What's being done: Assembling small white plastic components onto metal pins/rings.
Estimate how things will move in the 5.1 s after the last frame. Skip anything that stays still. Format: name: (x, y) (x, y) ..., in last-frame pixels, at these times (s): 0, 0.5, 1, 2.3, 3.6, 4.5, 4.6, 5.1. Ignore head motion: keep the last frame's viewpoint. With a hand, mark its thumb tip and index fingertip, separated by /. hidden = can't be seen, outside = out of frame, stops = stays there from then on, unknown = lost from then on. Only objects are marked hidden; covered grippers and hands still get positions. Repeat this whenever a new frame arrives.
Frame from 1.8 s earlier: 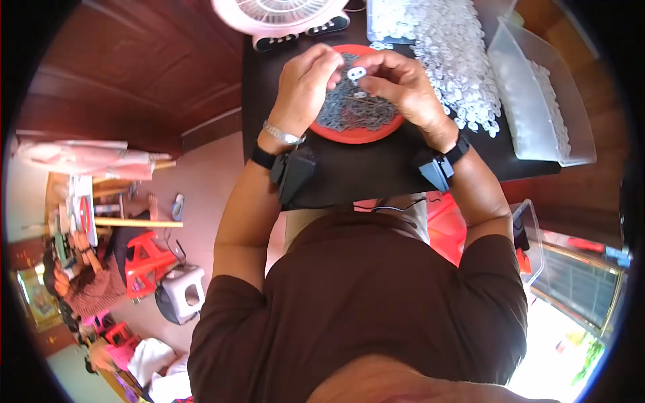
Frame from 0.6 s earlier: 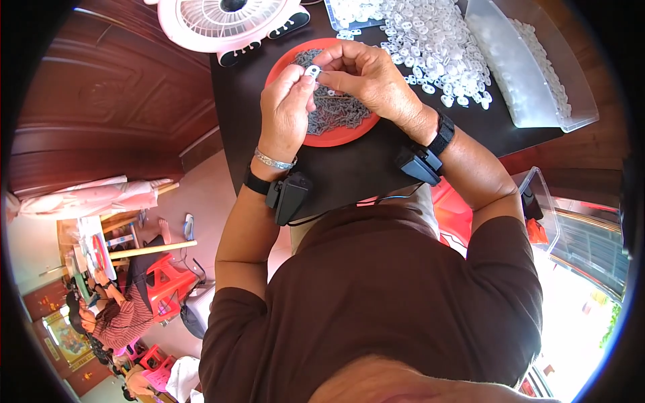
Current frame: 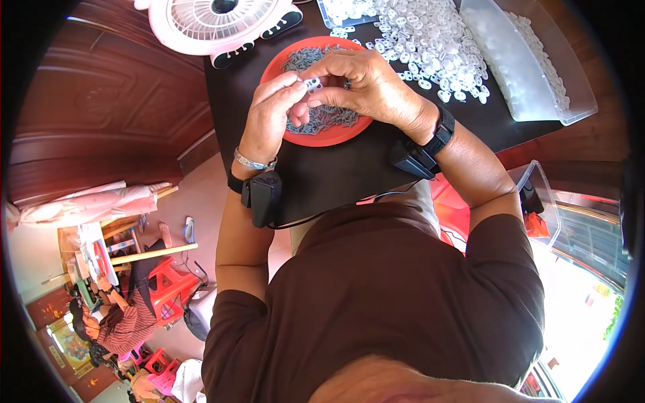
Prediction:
white plastic base piece: (325, 91) (325, 91) (325, 91) (325, 91) (320, 93) (306, 72) stops
left hand: (301, 82)/(312, 93) (304, 83)/(317, 90) (298, 80)/(310, 96) (285, 65)/(295, 73) (300, 70)/(305, 81) (299, 71)/(315, 77) (307, 73)/(322, 81) (301, 72)/(311, 83)
right hand: (315, 104)/(304, 78) (319, 101)/(312, 81) (312, 109)/(308, 90) outside (332, 90)/(326, 82) (319, 80)/(322, 70) (320, 79)/(322, 68) (321, 84)/(322, 75)

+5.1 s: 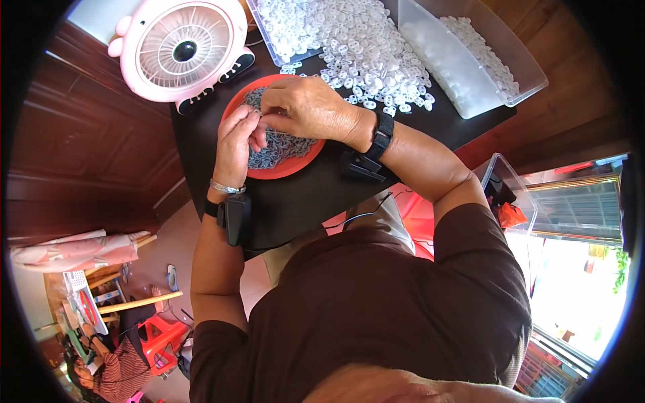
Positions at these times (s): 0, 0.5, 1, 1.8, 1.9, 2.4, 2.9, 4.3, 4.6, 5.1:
right hand: (272, 120)/(272, 112) (268, 119)/(271, 110) (329, 60)/(330, 56) (327, 64)/(326, 65) (327, 64)/(326, 65) (332, 67)/(324, 64) (333, 66)/(328, 65) (282, 114)/(282, 108) (270, 95)/(285, 97) (264, 99)/(281, 109)

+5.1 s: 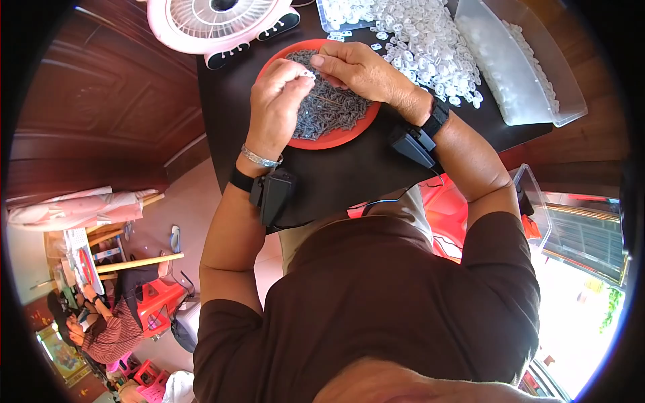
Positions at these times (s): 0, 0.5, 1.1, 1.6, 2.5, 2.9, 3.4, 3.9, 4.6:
white plastic base piece: (308, 75) (310, 77) (303, 74) (307, 78) (298, 75) (293, 71) (295, 72) (303, 72) (320, 83)
white oval plastic cap: hidden hidden hidden hidden hidden hidden hidden (346, 52) (327, 92)
left hand: (307, 77)/(308, 82) (307, 79)/(313, 90) (299, 75)/(304, 91) (308, 81)/(310, 94) (300, 76)/(304, 89) (294, 74)/(300, 85) (295, 74)/(300, 87) (303, 74)/(310, 85) (318, 85)/(323, 89)
right hand: (313, 61)/(329, 75) (312, 74)/(317, 84) (320, 69)/(319, 68) (318, 72)/(320, 72) (342, 31)/(346, 29) (400, 39)/(402, 38) (407, 50)/(411, 46) (349, 64)/(348, 63) (332, 100)/(339, 94)

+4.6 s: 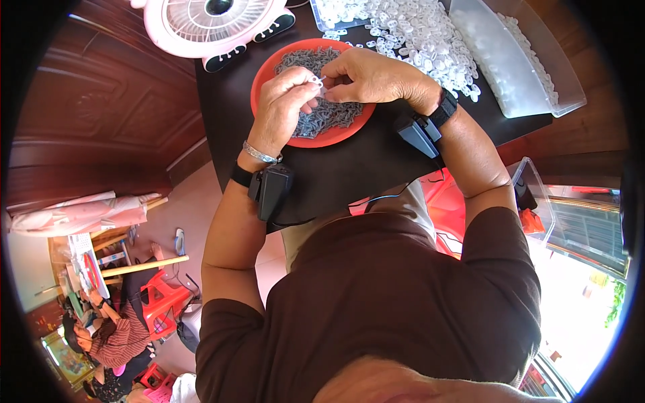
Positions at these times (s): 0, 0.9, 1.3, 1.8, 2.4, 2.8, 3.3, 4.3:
white plastic base piece: (316, 82) (290, 69) (282, 69) (292, 70) (302, 73) (299, 76) hidden hidden
white oval plastic cap: (324, 91) (308, 80) (305, 82) (313, 54) (306, 62) (300, 68) (304, 69) hidden
left hand: (314, 83)/(319, 88) (286, 71)/(299, 76) (275, 72)/(290, 76) (288, 71)/(299, 78) (301, 74)/(309, 86) (299, 76)/(308, 86) (295, 75)/(306, 76) (294, 74)/(310, 79)
right hand: (329, 98)/(336, 92) (322, 85)/(325, 78) (311, 75)/(306, 74) (321, 52)/(314, 48) (317, 63)/(313, 59) (311, 74)/(304, 65) (309, 84)/(305, 64) (308, 91)/(301, 72)

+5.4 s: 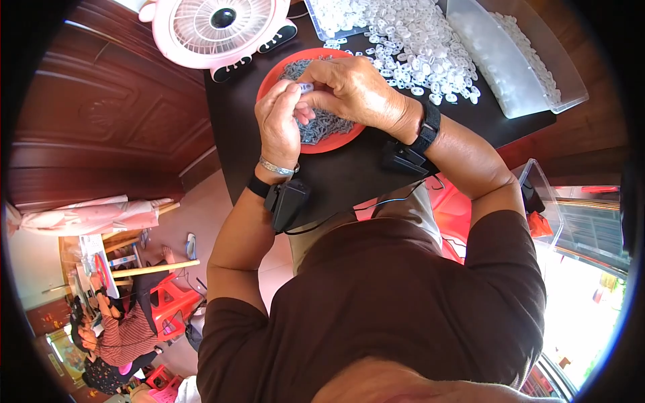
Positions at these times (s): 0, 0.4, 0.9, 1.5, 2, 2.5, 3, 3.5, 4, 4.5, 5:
white oval plastic cap: (304, 88) (304, 87) (327, 33) hidden hidden hidden hidden hidden hidden hidden hidden
white plastic base piece: hidden hidden hidden hidden hidden hidden (310, 87) (311, 85) (294, 78) (291, 77) (313, 84)
left hand: (293, 84)/(306, 90) (291, 83)/(305, 90) (291, 83)/(306, 93) (301, 81)/(312, 93) (299, 80)/(309, 92) (293, 79)/(304, 88) (307, 84)/(313, 93) (309, 86)/(313, 95) (293, 79)/(300, 85) (288, 79)/(294, 85) (310, 85)/(312, 88)
right hand: (305, 104)/(305, 82) (304, 103)/(302, 83) (328, 47)/(334, 26) outside (372, 43)/(370, 45) (366, 44)/(366, 41) (314, 84)/(309, 77) (322, 85)/(316, 77) (332, 91)/(331, 86) (321, 84)/(322, 78) (311, 72)/(321, 74)

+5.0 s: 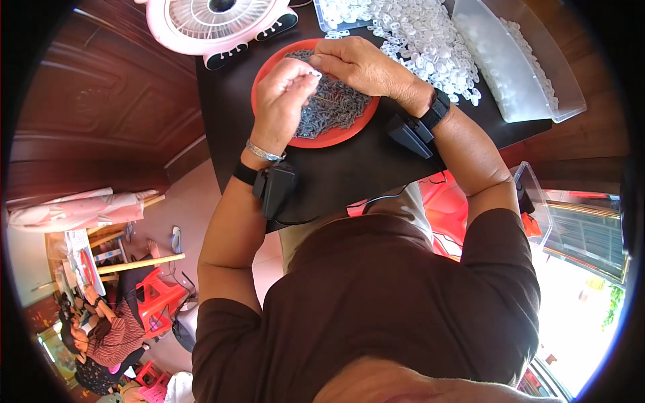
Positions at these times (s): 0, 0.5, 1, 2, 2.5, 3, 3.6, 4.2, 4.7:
white plastic base piece: (315, 75) (302, 70) (311, 76) (313, 79) (309, 78) stops
left hand: (313, 76)/(315, 78) (297, 72)/(306, 77) (309, 78)/(310, 87) (312, 83)/(311, 91) (308, 79)/(309, 88) stops
right hand: (314, 62)/(323, 65) (316, 65)/(316, 64) (319, 70)/(315, 64) (319, 70)/(322, 67) (321, 59)/(330, 56) (402, 20)/(399, 17) (397, 33)/(397, 34) (395, 35)/(395, 36) (336, 50)/(326, 42)

